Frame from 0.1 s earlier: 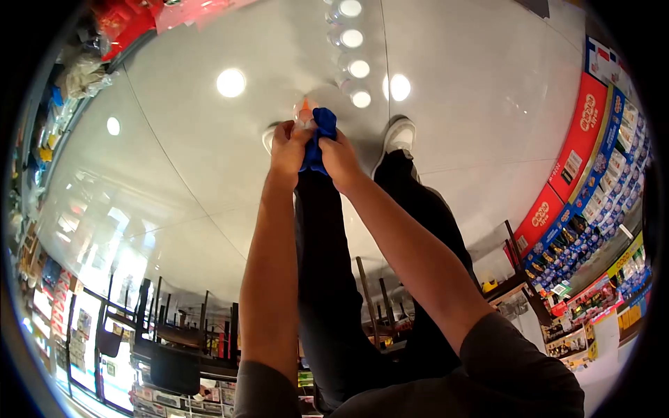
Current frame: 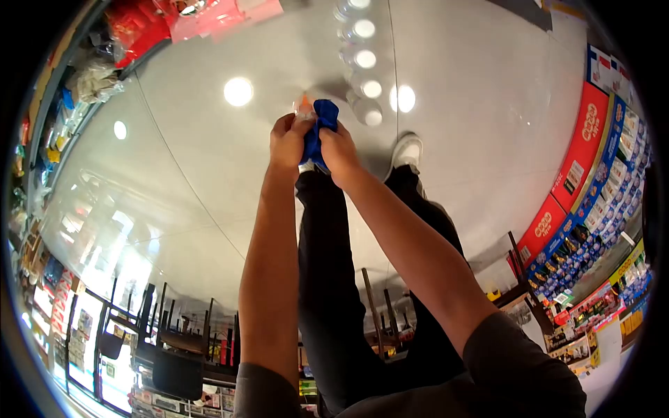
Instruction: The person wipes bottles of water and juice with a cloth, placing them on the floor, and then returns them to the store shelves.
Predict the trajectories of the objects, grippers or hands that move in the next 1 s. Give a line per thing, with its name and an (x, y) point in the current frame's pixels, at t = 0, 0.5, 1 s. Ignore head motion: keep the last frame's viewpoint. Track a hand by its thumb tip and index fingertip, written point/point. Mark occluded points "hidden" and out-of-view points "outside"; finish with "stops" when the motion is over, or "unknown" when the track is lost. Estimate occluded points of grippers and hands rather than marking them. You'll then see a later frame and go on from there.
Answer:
small bottle with orange cap: (304, 112) (290, 28) (307, 10)
blue cloth: (320, 132) (303, 35) (344, 76)
left hand: (311, 119)/(301, 115) (293, 14)/(297, 17) outside
right hand: (321, 131)/(316, 119) (309, 25)/(310, 29) (364, 96)/(349, 74)

